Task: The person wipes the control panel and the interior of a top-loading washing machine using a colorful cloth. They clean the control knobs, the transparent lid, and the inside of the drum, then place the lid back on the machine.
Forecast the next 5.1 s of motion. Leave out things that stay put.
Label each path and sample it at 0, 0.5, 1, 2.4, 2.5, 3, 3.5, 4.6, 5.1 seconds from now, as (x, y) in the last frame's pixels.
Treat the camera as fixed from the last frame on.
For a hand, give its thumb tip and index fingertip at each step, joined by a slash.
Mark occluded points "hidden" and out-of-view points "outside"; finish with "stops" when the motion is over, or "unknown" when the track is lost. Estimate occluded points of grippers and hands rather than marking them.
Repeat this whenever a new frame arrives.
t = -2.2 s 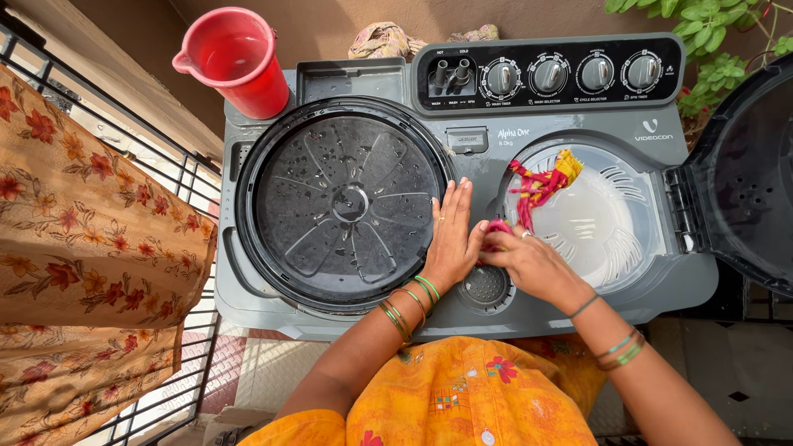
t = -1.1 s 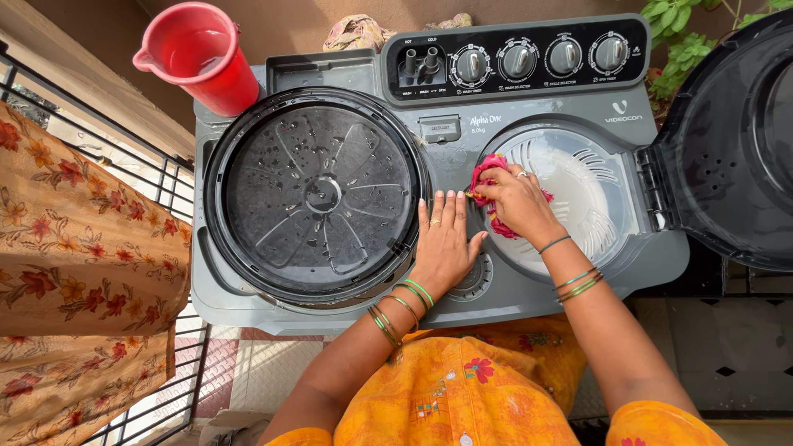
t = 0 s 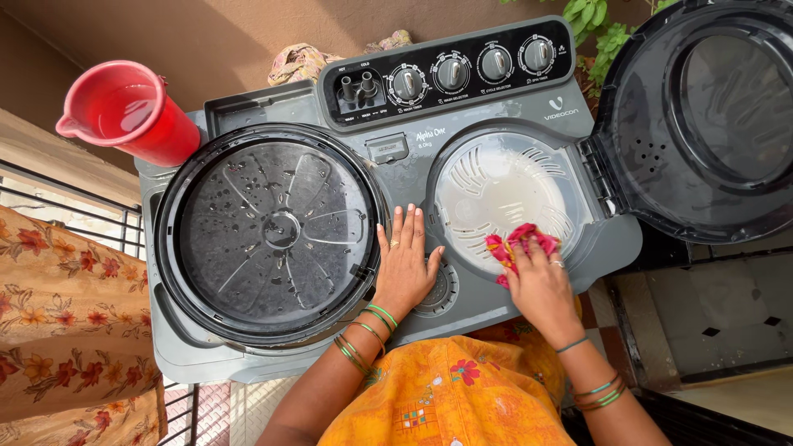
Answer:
pink and yellow cloth: (518, 245) (483, 256) (460, 265) (580, 182) (573, 200) (510, 137) (516, 205) (527, 199) (466, 151)
left hand: (439, 249)/(415, 210) (450, 225)/(419, 184) (440, 202)/(412, 168) (435, 201)/(410, 167) stops
right hand: (504, 268)/(518, 242) (495, 281)/(480, 274) (472, 272)/(465, 271) (562, 205)/(575, 182) (551, 223)/(565, 199) (484, 159)/(493, 135) (495, 236)/(492, 211) (508, 229)/(511, 204) (440, 175)/(443, 152)

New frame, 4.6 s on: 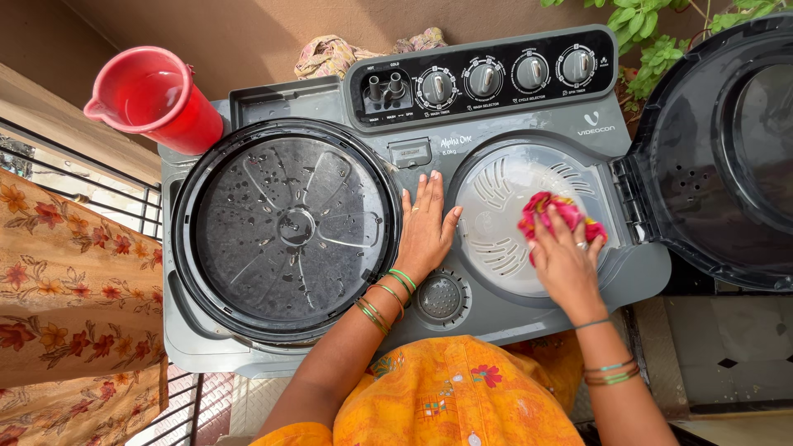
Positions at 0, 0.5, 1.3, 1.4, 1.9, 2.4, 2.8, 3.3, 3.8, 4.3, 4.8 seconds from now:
pink and yellow cloth: (555, 216) (496, 162) (561, 158) (510, 154) (570, 157) (552, 202) (608, 113) (414, 141) (562, 111) (468, 50) (479, 116)
right hand: (533, 244)/(538, 219) (467, 184)/(472, 160) (531, 175)/(545, 152) (485, 174)/(490, 151) (558, 173)/(562, 153) (548, 226)/(542, 198) (593, 134)/(609, 103) (429, 165)/(410, 147) (552, 139)/(559, 106) (475, 76)/(472, 37) (475, 144)/(474, 113)

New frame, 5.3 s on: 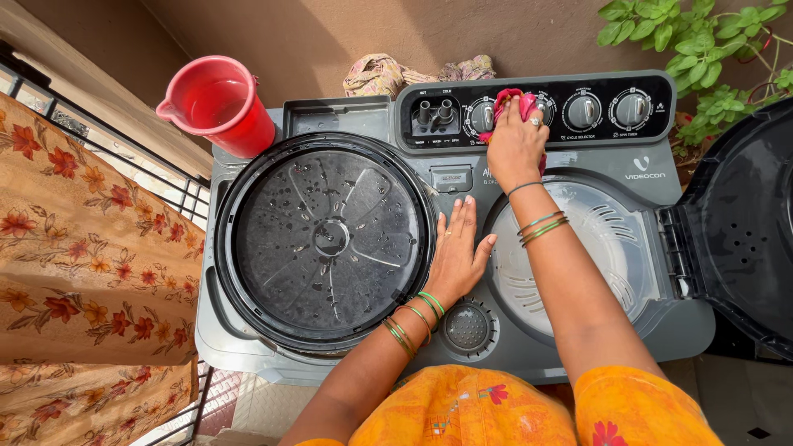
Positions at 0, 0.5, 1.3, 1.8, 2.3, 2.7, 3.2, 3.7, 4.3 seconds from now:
pink and yellow cloth: (513, 109) (513, 119) (428, 142) (410, 113) (467, 133) (415, 93) (488, 94) (469, 127) (521, 85)
left hand: (493, 238)/(469, 199) (488, 236)/(470, 197) (496, 252)/(483, 216) (489, 245)/(484, 222) (488, 240)/(472, 203) stops
right hand: (506, 140)/(512, 104) (507, 153)/(509, 117) (432, 171)/(420, 141) (404, 137)/(403, 104) (475, 160)/(463, 130) (431, 107)/(407, 100) (492, 114)/(481, 102) (479, 157)/(464, 131) (515, 114)/(519, 88)

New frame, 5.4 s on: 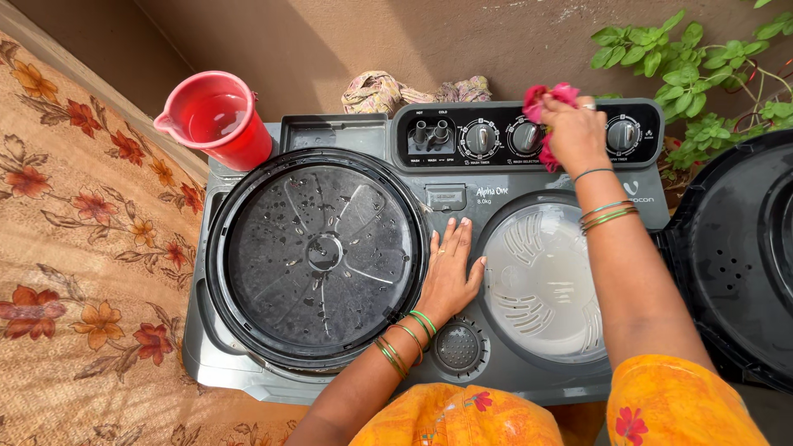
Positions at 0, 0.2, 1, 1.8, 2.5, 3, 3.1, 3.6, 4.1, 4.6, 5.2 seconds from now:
pink and yellow cloth: (548, 111) (594, 103) (545, 146) (556, 155) (600, 114) (565, 115) (570, 110) (647, 125) (628, 163) (531, 162) (635, 161)
left hand: (483, 261)/(466, 220) (483, 261)/(466, 220) (484, 258)/(468, 219) (483, 260)/(470, 220) (485, 260)/(469, 220) (483, 260)/(468, 219) (482, 261)/(468, 220) (482, 260)/(467, 219) (492, 265)/(474, 221) (491, 266)/(476, 222) (304, 255)/(271, 228)
right hand: (555, 123)/(540, 115) (599, 118)/(587, 102) (535, 163)/(539, 154) (559, 172)/(550, 159) (594, 128)/(585, 126) (564, 135)/(553, 132) (577, 129)/(565, 117) (644, 142)/(644, 124) (623, 171)/(630, 158) (535, 182)/(532, 155) (649, 163)/(645, 146)

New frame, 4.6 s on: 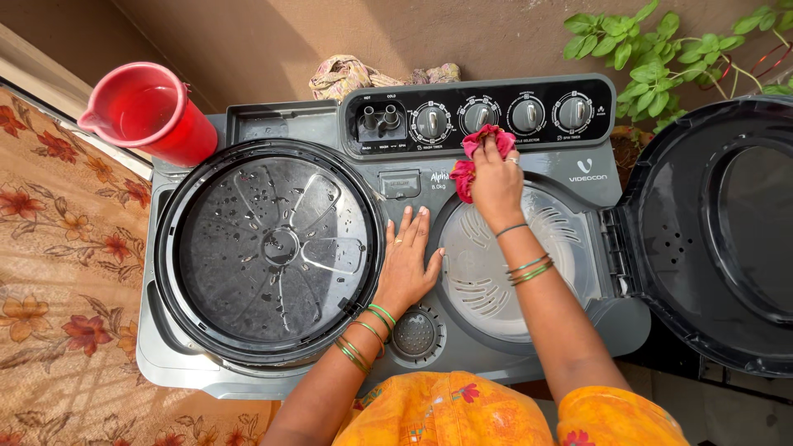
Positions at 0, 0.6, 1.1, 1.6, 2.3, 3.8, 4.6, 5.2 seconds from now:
pink and yellow cloth: (480, 151) (578, 148) (580, 142) (584, 160) (442, 170) (497, 216) (502, 238) (483, 292)
round black tub lid: (274, 250) (274, 250) (272, 247) (274, 245) (281, 244) (276, 209) (462, 267) (465, 264)
left hand: (440, 251)/(425, 210) (257, 247)/(220, 222) (163, 288)/(129, 286) (163, 278)/(139, 274) (170, 277)/(147, 278) (159, 261)/(153, 240) (365, 243)/(375, 227) (366, 245)/(374, 224)
right hand: (484, 170)/(480, 144) (590, 150)/(586, 133) (587, 141)/(603, 135) (594, 162)/(608, 158) (429, 194)/(436, 170) (502, 216)/(510, 187) (486, 247)/(511, 220) (487, 314)/(474, 285)

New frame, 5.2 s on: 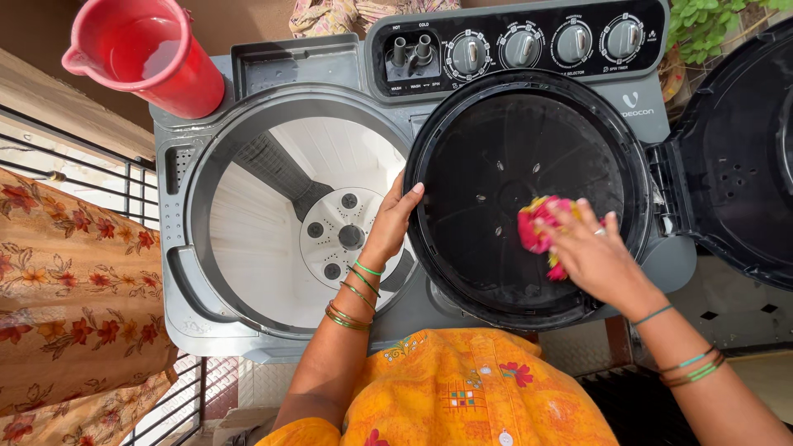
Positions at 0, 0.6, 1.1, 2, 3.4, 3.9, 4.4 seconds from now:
pink and yellow cloth: (548, 227) (464, 217) (582, 127) (554, 118) (522, 216) (463, 131) (561, 164)
left hand: (419, 187)/(418, 162) (425, 181)/(427, 161) (428, 180)/(430, 159) (427, 182)/(430, 161) (425, 185)/(424, 164) (442, 197)/(431, 159) (442, 196)/(431, 159)
right hand: (553, 249)/(536, 220) (463, 246)/(448, 230) (588, 142)/(588, 112) (550, 148)/(540, 112) (535, 184)/(512, 159) (441, 148)/(422, 138) (620, 126)/(617, 112)

